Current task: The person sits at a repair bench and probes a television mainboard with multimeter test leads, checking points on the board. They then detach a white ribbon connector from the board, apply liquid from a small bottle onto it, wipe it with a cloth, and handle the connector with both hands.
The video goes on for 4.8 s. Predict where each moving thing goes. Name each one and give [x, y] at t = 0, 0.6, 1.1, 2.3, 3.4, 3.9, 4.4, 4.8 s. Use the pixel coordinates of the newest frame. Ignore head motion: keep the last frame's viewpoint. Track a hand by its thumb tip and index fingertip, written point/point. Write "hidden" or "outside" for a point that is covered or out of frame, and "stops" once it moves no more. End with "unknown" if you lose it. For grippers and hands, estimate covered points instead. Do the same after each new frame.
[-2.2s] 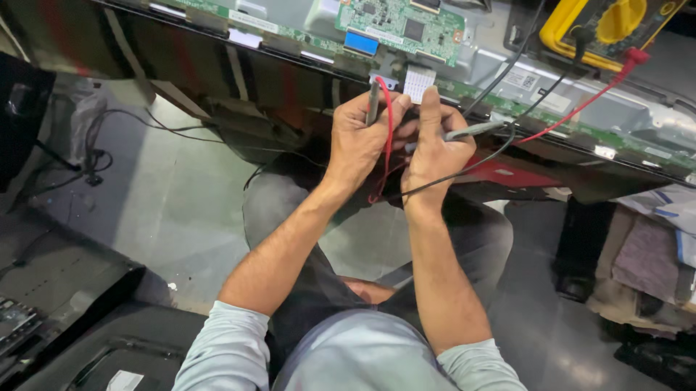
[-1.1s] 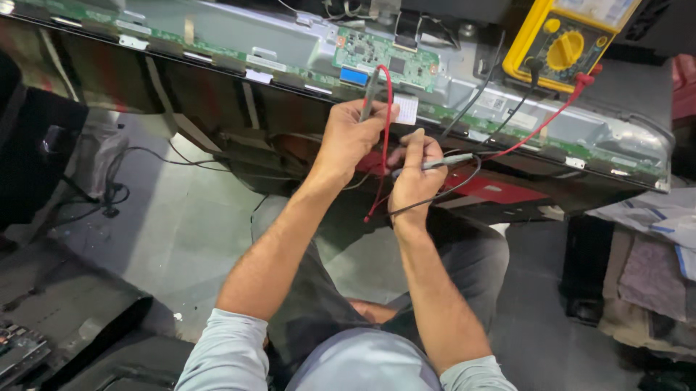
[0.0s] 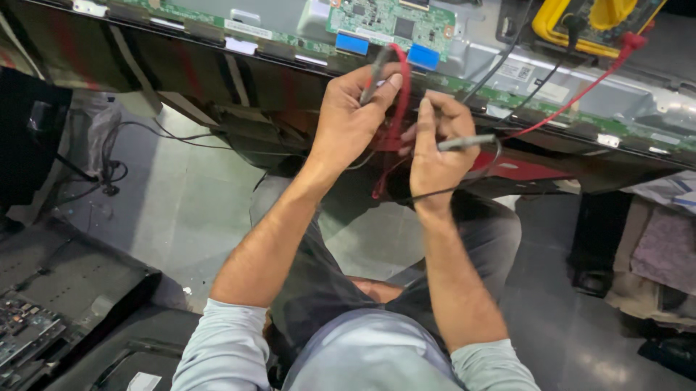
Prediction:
white ribbon connector with blue ends: [422, 55] [422, 55] [422, 55] [418, 59] [446, 123] [431, 219] [445, 237] [457, 242]
gray test probe with red lead: [375, 76] [416, 74] [421, 74] [402, 91] [338, 178] [378, 194] [447, 194] [454, 196]
gray test probe with black lead: [462, 142] [480, 84] [460, 67] [463, 81] [480, 126] [430, 238] [437, 268] [448, 275]
left hand: [398, 78]/[408, 70] [399, 84]/[401, 63] [400, 80]/[400, 60] [381, 88]/[386, 65] [331, 185]/[330, 156] [356, 201]/[370, 180] [433, 230]/[442, 211] [438, 234]/[447, 220]
right hand: [425, 105]/[428, 98] [422, 85]/[432, 74] [424, 80]/[438, 60] [434, 73]/[449, 45] [441, 118]/[458, 130] [425, 196]/[438, 206] [432, 218]/[448, 225] [438, 222]/[463, 235]

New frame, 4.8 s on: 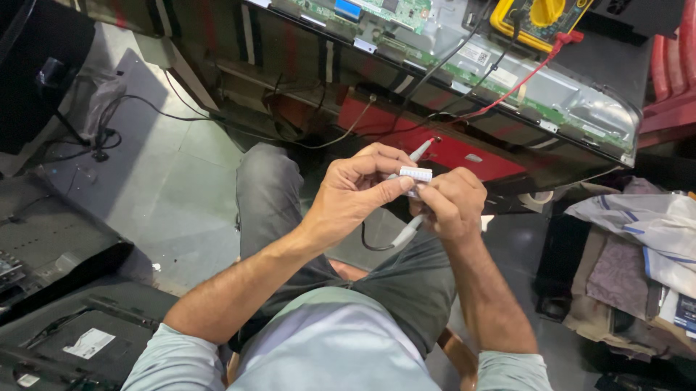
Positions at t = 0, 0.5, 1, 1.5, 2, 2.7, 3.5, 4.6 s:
white ribbon connector with blue ends: [415, 177] [419, 183] [433, 190] [445, 176] [440, 178] [428, 183] [413, 155] [434, 144]
gray test probe with red lead: [419, 152] [419, 154] [436, 167] [433, 138] [409, 215] [415, 235] [408, 210] [414, 171]
gray test probe with black lead: [409, 230] [484, 225] [502, 186] [505, 188] [494, 171] [494, 171] [469, 151] [479, 118]
left hand: [403, 185]/[412, 174] [403, 186]/[413, 179] [420, 192]/[430, 185] [430, 185]/[440, 168] [438, 193]/[436, 193] [430, 196]/[435, 194] [420, 163]/[421, 168] [416, 130]/[431, 137]
right hand: [406, 188]/[424, 189] [457, 183]/[454, 172] [467, 186]/[452, 187] [469, 184]/[460, 186] [455, 183]/[457, 188] [472, 171]/[453, 186] [441, 159]/[437, 165] [450, 135]/[452, 142]

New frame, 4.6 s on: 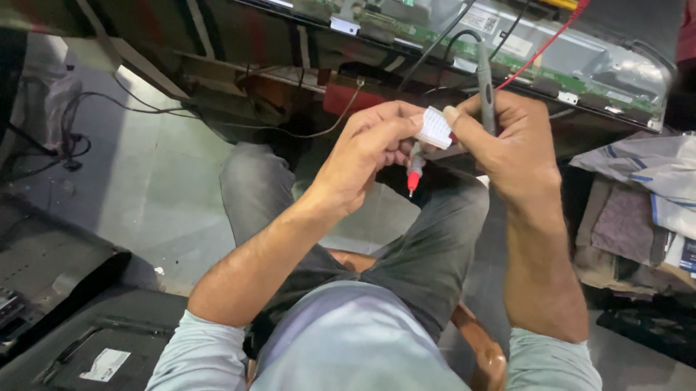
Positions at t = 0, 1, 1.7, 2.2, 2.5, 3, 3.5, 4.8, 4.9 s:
white ribbon connector with blue ends: [435, 128] [445, 104] [447, 63] [449, 63] [452, 68] [452, 91] [457, 86] [456, 90] [456, 92]
gray test probe with red lead: [415, 165] [425, 131] [423, 85] [423, 87] [417, 97] [421, 112] [419, 113] [422, 122] [422, 124]
gray test probe with black lead: [486, 92] [497, 67] [502, 28] [505, 27] [502, 22] [491, 35] [502, 30] [510, 69] [511, 70]
left hand: [413, 118]/[431, 122] [431, 93]/[438, 99] [435, 46]/[439, 60] [438, 47]/[440, 64] [442, 52]/[439, 71] [448, 72]/[445, 87] [450, 73]/[447, 88] [448, 77]/[447, 96] [450, 78]/[446, 95]
right hand: [453, 116]/[455, 123] [465, 80]/[464, 98] [473, 39]/[464, 56] [476, 38]/[471, 59] [486, 36]/[464, 59] [457, 56]/[457, 68] [483, 44]/[462, 72] [478, 84]/[479, 88] [480, 84]/[481, 88]

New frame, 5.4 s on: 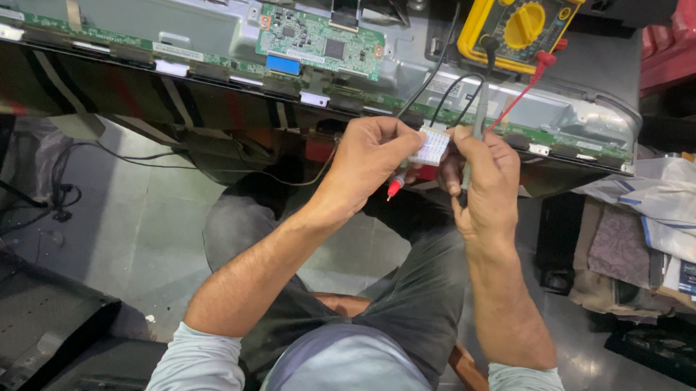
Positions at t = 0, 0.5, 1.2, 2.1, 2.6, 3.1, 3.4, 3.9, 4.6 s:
white ribbon connector with blue ends: [432, 147] [431, 147] [432, 148] [429, 150] [424, 148] [373, 139] [372, 135] [353, 128] [397, 154]
gray test probe with red lead: [399, 180] [400, 180] [401, 181] [397, 183] [394, 179] [387, 176] [389, 181] [400, 220] hidden
gray test probe with black lead: [477, 127] [478, 127] [479, 129] [475, 130] [474, 130] [437, 147] [446, 145] [426, 167] hidden
left hand: [421, 135]/[423, 150] [421, 134]/[424, 151] [422, 136]/[425, 153] [418, 138]/[423, 151] [411, 136]/[414, 151] [376, 128]/[381, 147] [372, 126]/[382, 142] [353, 121]/[360, 136] [394, 139]/[393, 152]
right hand: [464, 134]/[452, 141] [461, 140]/[451, 145] [462, 142]/[453, 149] [459, 141]/[451, 150] [460, 142]/[448, 147] [418, 157]/[409, 145] [423, 153]/[419, 152] [404, 176]/[411, 177] [450, 155]/[435, 153]

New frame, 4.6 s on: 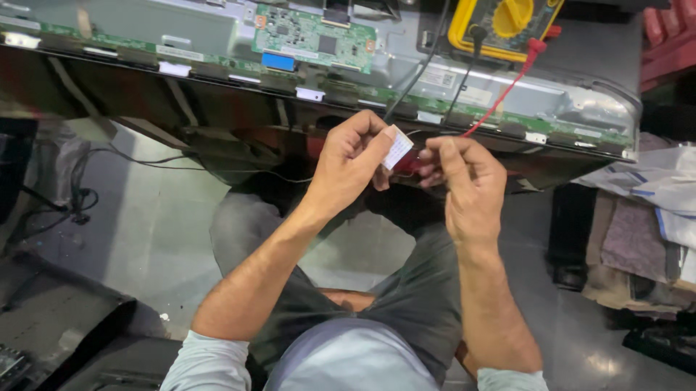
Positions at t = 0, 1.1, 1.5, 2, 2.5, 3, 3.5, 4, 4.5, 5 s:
white ribbon connector with blue ends: [396, 147] [400, 197] [405, 166] [450, 143] [429, 153] [420, 184] [568, 97] [593, 76] [600, 78] [608, 84]
small white plastic squeeze bottle: hidden hidden hidden hidden hidden hidden hidden hidden [440, 228] [649, 170]
left hand: [392, 132]/[392, 145] [399, 186]/[394, 184] [413, 165]/[413, 153] [458, 147]/[456, 131] [435, 151]/[430, 147] [425, 182]/[422, 178] [581, 108]/[577, 94] [604, 84]/[591, 77] [603, 88]/[590, 80] [609, 97]/[600, 86]
right hand: [448, 147]/[434, 145] [511, 194]/[495, 198] [533, 202]/[517, 207] [506, 218]/[493, 222] [461, 221]/[450, 226] [428, 198]/[438, 182] [400, 156]/[405, 148] [400, 151]/[408, 146] [428, 228]/[443, 217] [630, 177]/[672, 160]

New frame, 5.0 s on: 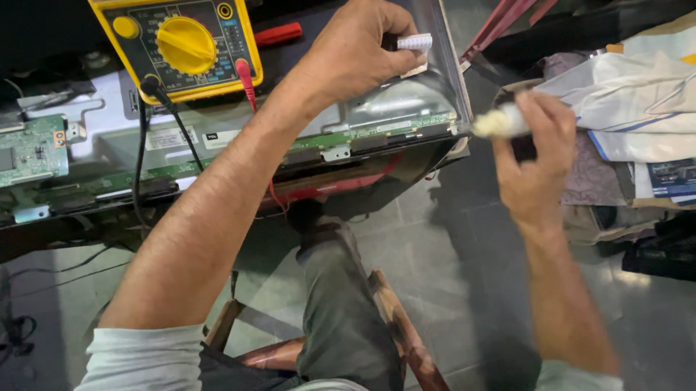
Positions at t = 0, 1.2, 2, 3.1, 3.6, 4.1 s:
small white plastic squeeze bottle: [509, 121] [504, 53] [501, 52] [512, 48] [521, 49] [545, 64]
left hand: [421, 62]/[410, 53] [423, 62]/[406, 50] [424, 59]/[402, 50] [423, 60]/[400, 50] stops
right hand: [498, 133]/[521, 104] [517, 82]/[505, 43] [520, 80]/[496, 43] [533, 74]/[511, 38] [541, 72]/[522, 37] [527, 82]/[554, 49]

